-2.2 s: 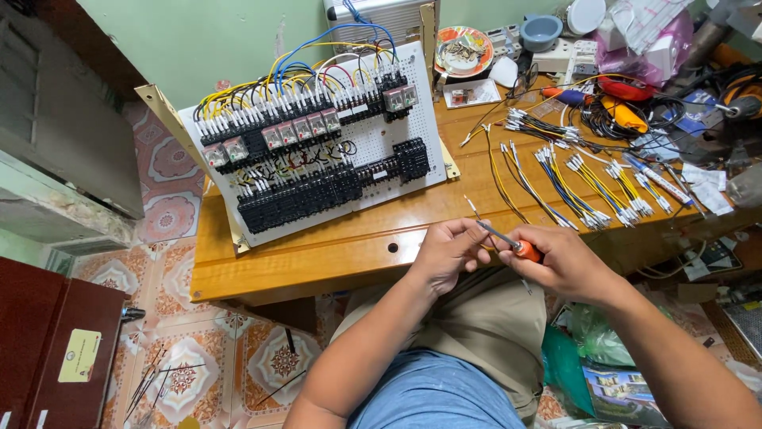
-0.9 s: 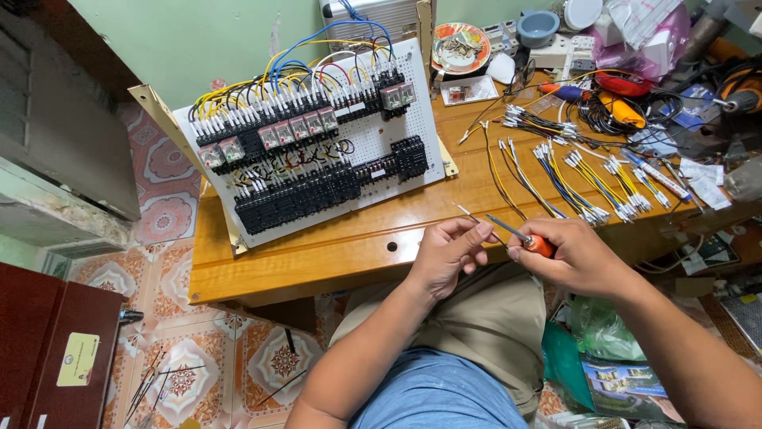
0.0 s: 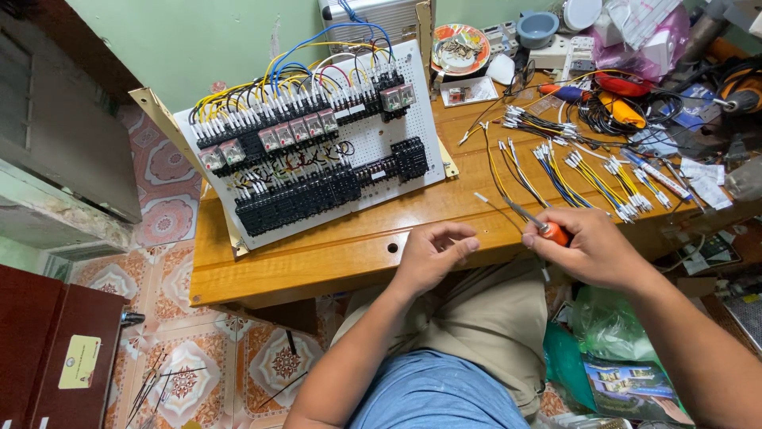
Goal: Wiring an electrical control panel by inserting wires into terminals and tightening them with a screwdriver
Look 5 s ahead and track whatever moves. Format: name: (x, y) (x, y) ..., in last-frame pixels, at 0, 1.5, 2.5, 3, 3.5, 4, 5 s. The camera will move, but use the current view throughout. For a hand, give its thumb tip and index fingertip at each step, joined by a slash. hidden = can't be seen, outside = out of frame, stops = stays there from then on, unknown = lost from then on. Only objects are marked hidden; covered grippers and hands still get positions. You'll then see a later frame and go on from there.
screwdriver with orange and blue handle: (551, 231) (640, 170) (637, 164) (525, 207) (476, 188) (477, 185) (471, 190)
thin reddish wire with white ends: (518, 226) (630, 190) hidden hidden hidden hidden hidden
left hand: (476, 244)/(475, 237) (426, 224)/(427, 224) (426, 224)/(425, 221) (422, 221)/(423, 220) (418, 226)/(417, 220) (346, 162)/(344, 150) (345, 153)/(340, 154)
right hand: (528, 242)/(529, 244) (619, 179)/(630, 184) (620, 175)/(630, 171) (512, 226)/(515, 193) (473, 200)/(477, 170) (475, 196)/(485, 176) (483, 198)/(490, 188)

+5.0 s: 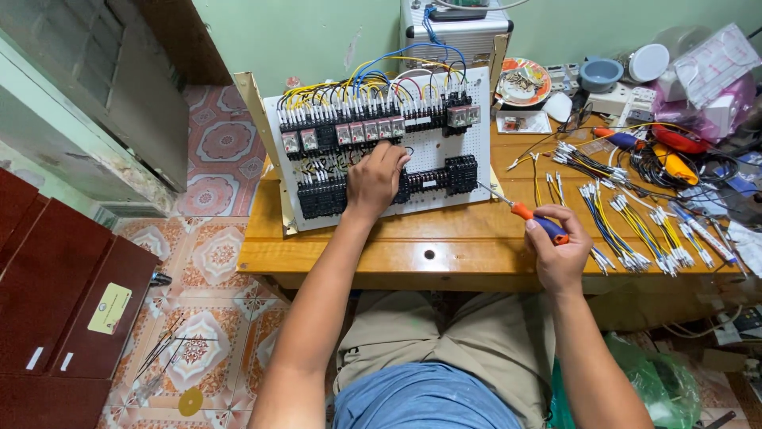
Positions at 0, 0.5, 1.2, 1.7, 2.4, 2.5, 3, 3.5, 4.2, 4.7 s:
screwdriver with orange and blue handle: (522, 211) (439, 154) (419, 144) hidden hidden hidden (411, 144) stops
left hand: (409, 156)/(404, 156) (405, 160)/(401, 164) (413, 165)/(409, 168) (401, 157)/(399, 168) (415, 162)/(406, 167) (419, 167)/(409, 168) (413, 167)/(402, 174) (409, 162)/(399, 173) (405, 157)/(396, 165) (406, 157)/(399, 166)
right hand: (532, 220)/(540, 212) (441, 165)/(449, 156) (427, 150)/(424, 146) (407, 154)/(408, 150) (426, 166)/(412, 153) (422, 166)/(412, 147) (408, 151)/(409, 123) (409, 149)/(397, 118) (411, 151)/(404, 115) (417, 154)/(396, 116)

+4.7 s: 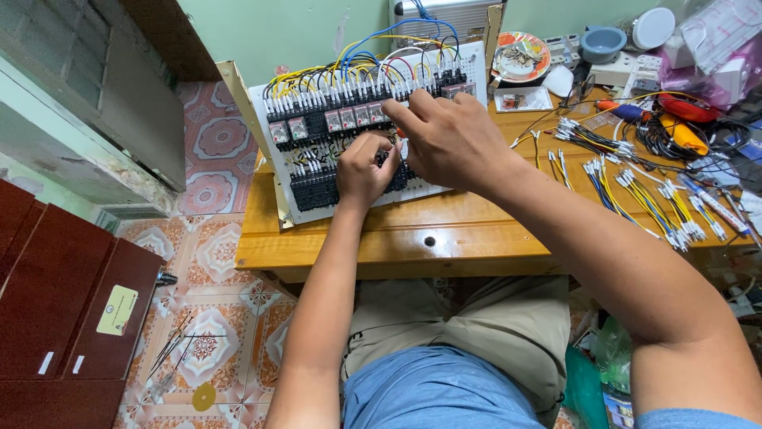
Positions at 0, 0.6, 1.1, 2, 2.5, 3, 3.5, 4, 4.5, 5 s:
screwdriver with orange and blue handle: (400, 133) (415, 136) (420, 161) (415, 163) (407, 165) hidden hidden hidden hidden hidden
left hand: (397, 142)/(390, 152) (393, 138)/(393, 140) (400, 141)/(402, 136) (403, 147)/(400, 141) (402, 146)/(400, 136) stops
right hand: (407, 139)/(382, 99) (418, 141)/(423, 133) (423, 166)/(429, 158) (407, 177)/(401, 152) (416, 178)/(405, 169) (410, 171)/(417, 165) (416, 177)/(409, 164) (413, 176)/(407, 165) (401, 174)/(410, 162) (407, 170)/(414, 171)

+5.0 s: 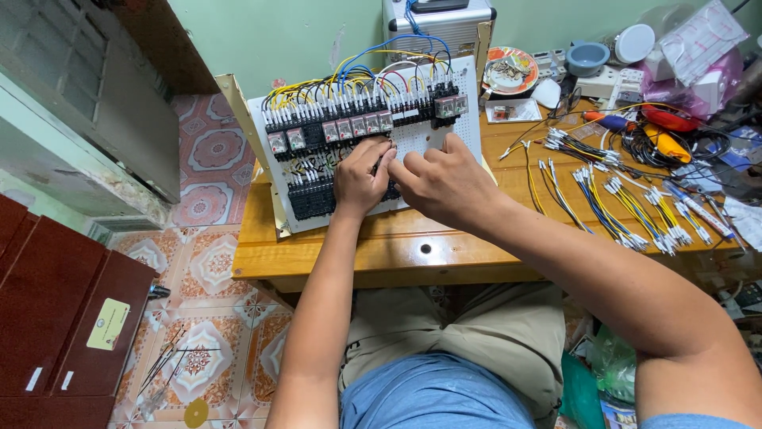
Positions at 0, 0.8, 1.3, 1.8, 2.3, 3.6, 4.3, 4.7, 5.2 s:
screwdriver with orange and blue handle: hidden (474, 185) (473, 202) (456, 215) (458, 227) (459, 225) (456, 232) (456, 231) (462, 221)
short dark wire with white ends: hidden (386, 158) (431, 209) (430, 222) (431, 222) (432, 225) (433, 225) (433, 225) (427, 215)
left hand: (393, 150)/(393, 144) (391, 150)/(393, 153) (434, 208)/(430, 211) (422, 228)/(417, 230) (420, 223)/(414, 226) (424, 226)/(419, 230) (427, 229)/(422, 232) (429, 230)/(428, 226) (414, 216)/(413, 214)
right hand: (403, 178)/(410, 178) (464, 210)/(463, 181) (446, 207)/(443, 206) (447, 218)/(451, 218) (442, 223)/(448, 221) (445, 225)/(446, 224) (439, 230)/(442, 226) (440, 231)/(440, 226) (446, 218)/(446, 211)

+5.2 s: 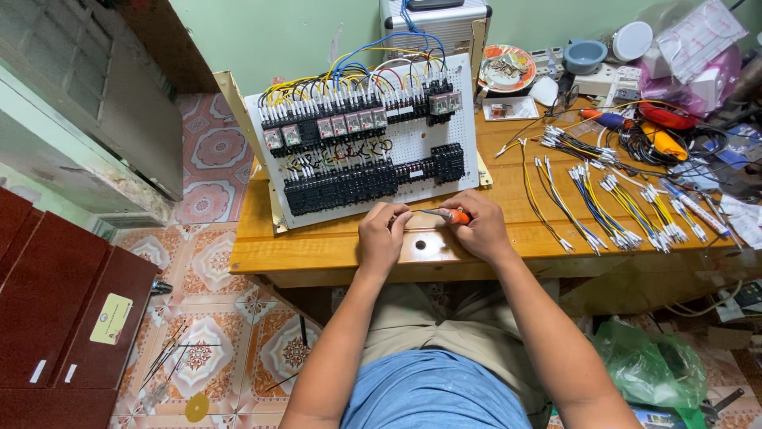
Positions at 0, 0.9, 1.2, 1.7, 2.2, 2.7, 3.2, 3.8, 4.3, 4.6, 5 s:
screwdriver with orange and blue handle: (457, 217) (458, 212) (460, 213) (458, 213) (454, 220) (445, 226) (438, 227) (441, 227) (610, 119) (609, 116) (594, 121)
left hand: (409, 212)/(408, 210) (414, 215)/(410, 216) (412, 214)/(409, 215) (414, 218)/(409, 218) (415, 221)/(409, 220) (417, 220)/(412, 221) (417, 220)/(411, 221) (423, 224)/(419, 222) stops
right hand: (442, 214)/(442, 207) (449, 209)/(449, 207) (450, 209)/(449, 208) (447, 211)/(446, 208) (440, 218)/(439, 214) (437, 224)/(431, 212) (444, 232)/(439, 216) (446, 232)/(442, 220) (594, 136)/(596, 137) (590, 139)/(603, 136) (581, 142)/(593, 135)

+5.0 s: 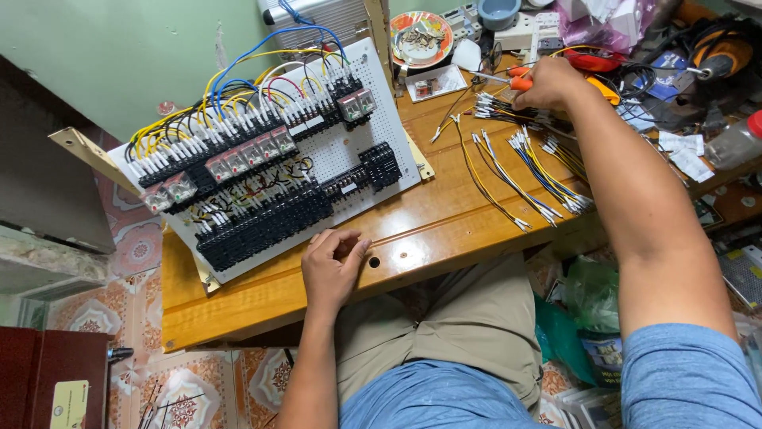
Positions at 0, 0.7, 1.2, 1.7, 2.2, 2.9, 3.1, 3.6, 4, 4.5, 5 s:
screwdriver with orange and blue handle: (520, 83) (489, 134) (349, 146) (290, 165) (285, 165) (276, 165) (273, 165) (275, 168) hidden hidden hidden
left hand: (367, 240)/(361, 238) (330, 223)/(325, 216) (285, 173)/(282, 166) (297, 178)/(295, 171) (302, 176)/(297, 174) (290, 178)/(293, 184) (289, 180)/(292, 186) (294, 180)/(293, 184) (300, 177)/(295, 186) (297, 182)/(295, 182) (308, 184)/(297, 186)
right hand: (511, 108)/(522, 98) (509, 149)/(507, 129) (354, 155)/(366, 135) (301, 173)/(299, 173) (295, 174)/(300, 178) (274, 174)/(267, 174) (279, 175)/(259, 179) (292, 177)/(266, 182) (293, 183)/(272, 181) (278, 179)/(268, 155) (295, 177)/(270, 158)

